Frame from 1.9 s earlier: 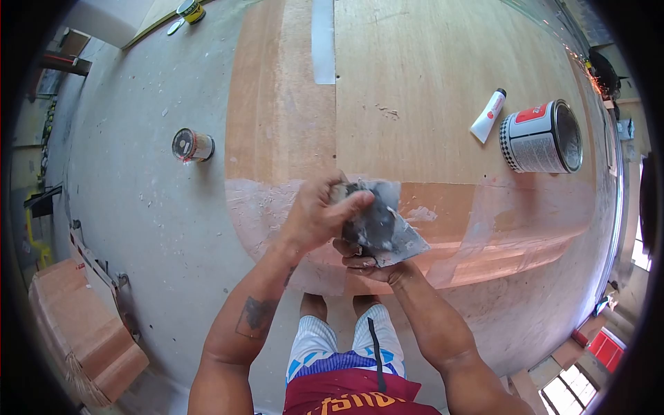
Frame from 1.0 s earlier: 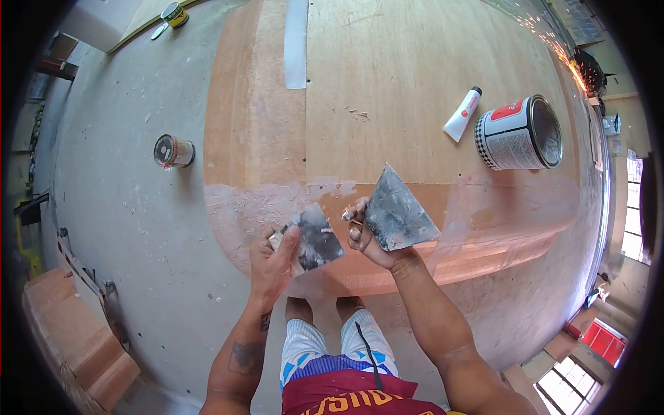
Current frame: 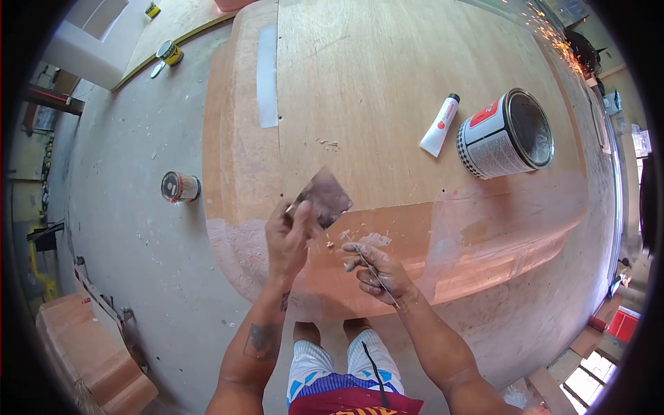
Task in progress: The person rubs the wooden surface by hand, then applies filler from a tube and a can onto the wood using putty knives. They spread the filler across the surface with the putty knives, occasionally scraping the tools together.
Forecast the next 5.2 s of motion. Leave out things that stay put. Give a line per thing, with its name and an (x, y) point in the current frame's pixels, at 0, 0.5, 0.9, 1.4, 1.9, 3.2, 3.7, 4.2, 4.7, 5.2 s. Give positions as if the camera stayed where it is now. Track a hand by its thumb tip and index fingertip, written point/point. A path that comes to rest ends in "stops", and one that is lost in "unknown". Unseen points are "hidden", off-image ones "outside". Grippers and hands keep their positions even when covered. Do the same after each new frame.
trapezoid metal putty blade: (377, 276) (389, 291) (374, 311) (371, 343) (371, 343) (348, 277) (308, 243) (324, 196) (327, 186) (321, 186)
square putty knife with pale grip: (321, 201) (354, 214) (377, 223) (371, 258) (262, 241) (347, 231) (386, 239) (385, 215) (371, 215) (341, 247)
left hand: (308, 206)/(312, 207) (209, 131)/(204, 129) (362, 206)/(366, 203) (361, 257)/(352, 250) (263, 237)/(259, 237) (349, 301)/(311, 253) (294, 255)/(300, 251) (304, 213)/(284, 206) (326, 211)/(316, 165) (316, 206)/(305, 162)
right hand: (366, 246)/(346, 248) (381, 261)/(363, 261) (365, 287)/(350, 285) (352, 321)/(339, 318) (354, 320)/(342, 319) (338, 262)/(334, 251) (380, 254)/(383, 244) (388, 228)/(385, 207) (375, 224)/(369, 205) (349, 255)/(338, 233)

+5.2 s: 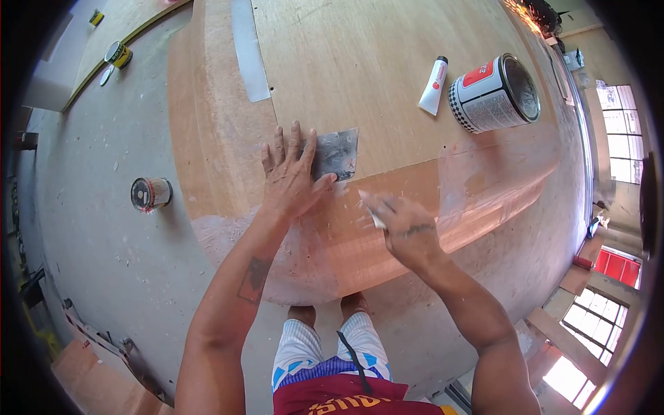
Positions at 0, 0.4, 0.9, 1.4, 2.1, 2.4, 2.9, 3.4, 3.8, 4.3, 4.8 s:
square putty knife with pale grip: (373, 214) (359, 188) (354, 180) (353, 189) (348, 180) (352, 168) (359, 178) (354, 139) (354, 144) (358, 144) (360, 143)
right hand: (383, 220)/(369, 200) (363, 200)/(355, 176) (365, 189)/(352, 168) (365, 195)/(344, 175) (356, 191)/(345, 171) (356, 178)/(346, 155) (365, 183)/(348, 167) (366, 139)/(345, 124) (364, 143)/(346, 130) (371, 147)/(352, 135) (371, 145)/(353, 132)

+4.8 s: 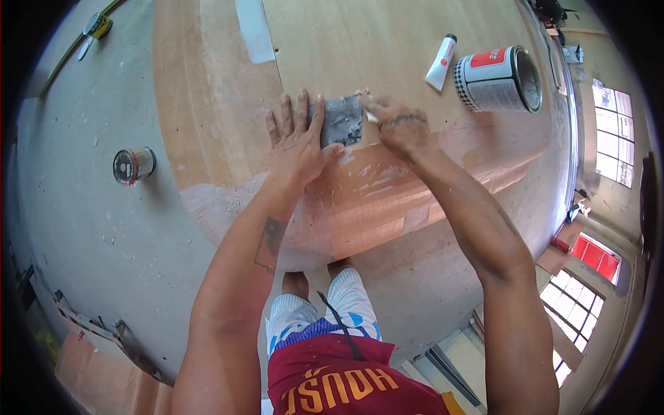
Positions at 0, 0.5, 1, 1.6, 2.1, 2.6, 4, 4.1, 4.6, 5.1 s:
trapezoid metal putty blade: (339, 121) (339, 121) (340, 121) (336, 121) (333, 121) (338, 118) (335, 123) (335, 122) (326, 132) (199, 246)
square putty knife with pale grip: (369, 112) (366, 106) (362, 116) (344, 125) (344, 103) (349, 152) (431, 92) (417, 95) (391, 88) (225, 122)
right hand: (381, 115)/(362, 101) (376, 111)/(358, 98) (377, 115)/(358, 101) (354, 126)/(341, 106) (349, 110)/(342, 90) (358, 155)/(344, 133) (429, 102)/(430, 86) (414, 104)/(415, 87) (391, 100)/(394, 86) (241, 139)/(236, 122)

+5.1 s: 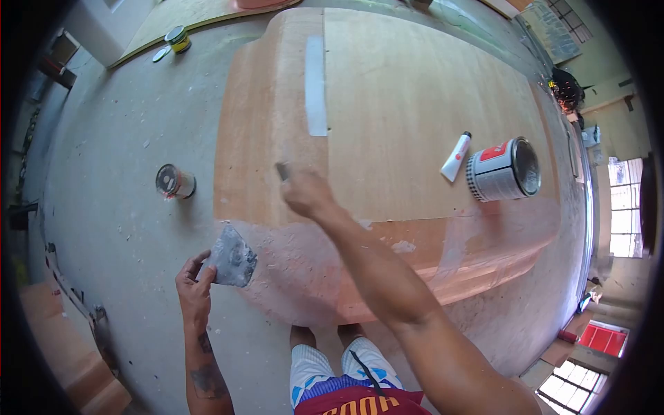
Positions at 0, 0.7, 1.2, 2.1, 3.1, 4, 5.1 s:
trapezoid metal putty blade: (230, 258) (281, 262) (235, 274) (362, 217) (380, 236) (374, 260) (377, 206)
square putty knife with pale grip: (282, 172) (387, 188) (395, 204) (408, 228) (419, 231) (400, 251) (428, 241)
left hand: (213, 266)/(209, 252) (266, 271)/(269, 266) (201, 286)/(218, 275) (368, 192)/(357, 195) (374, 237)/(364, 222) (376, 266)/(378, 261) (372, 213)/(371, 198)
right hand: (292, 188)/(290, 176) (393, 197)/(381, 175) (326, 219)/(324, 205) (410, 231)/(404, 219) (421, 231)/(418, 219) (405, 251)/(397, 234) (428, 242)/(423, 231)

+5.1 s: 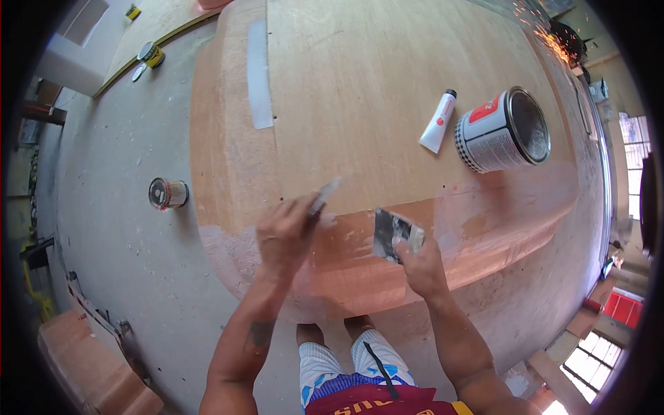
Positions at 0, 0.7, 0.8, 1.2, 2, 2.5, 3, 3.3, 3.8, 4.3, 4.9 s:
trapezoid metal putty blade: (322, 201) (316, 251) (317, 250) (310, 254) (233, 279) (230, 270) (222, 292) (218, 301) (235, 318) (220, 324) (217, 288)
square putty knife with pale grip: (396, 237) (383, 225) (378, 227) (361, 244) (330, 278) (289, 306) (272, 316) (273, 319) (288, 311) (279, 293) (298, 289)
left hand: (317, 211)/(313, 194) (291, 242)/(307, 238) (290, 243)/(306, 239) (302, 251)/(306, 241) (224, 273)/(232, 266) (221, 259)/(235, 264) (216, 286)/(230, 286) (213, 297)/(228, 293) (226, 314)/(236, 311) (210, 316)/(223, 316) (204, 281)/(217, 279)
right hand: (396, 239)/(391, 225) (393, 223)/(394, 215) (385, 227)/(387, 220) (346, 257)/(356, 238) (333, 270)/(341, 249) (272, 291)/(254, 308) (257, 297)/(237, 304) (256, 299)/(238, 297) (250, 297)/(242, 286) (259, 290)/(245, 292) (305, 283)/(268, 279)

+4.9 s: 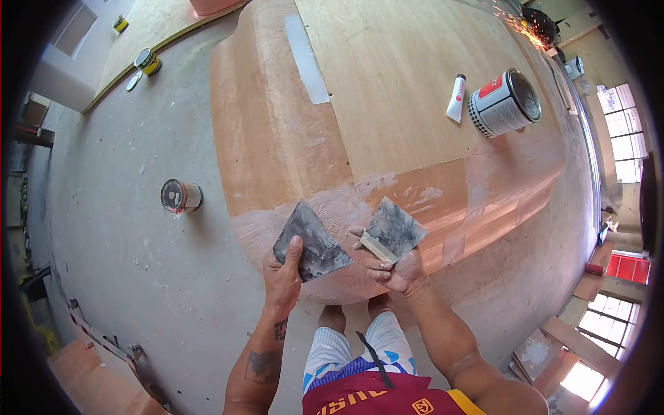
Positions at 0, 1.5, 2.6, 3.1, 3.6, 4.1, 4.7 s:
trapezoid metal putty blade: (310, 246) (457, 166) (408, 163) (402, 157) stops
square putty knife with pale grip: (391, 231) (417, 150) (409, 150) (410, 147) stops
left hand: (297, 239)/(309, 237) (420, 172)/(395, 157) (400, 168)/(386, 160) (401, 171)/(390, 162) (401, 171)/(390, 163) (401, 169)/(390, 159) (401, 171)/(396, 158)
right hand: (398, 223)/(358, 230) (467, 178)/(458, 161) (431, 170)/(418, 159) (416, 165)/(406, 153) (411, 164)/(403, 150) (419, 161)/(405, 146) (422, 162)/(405, 149)

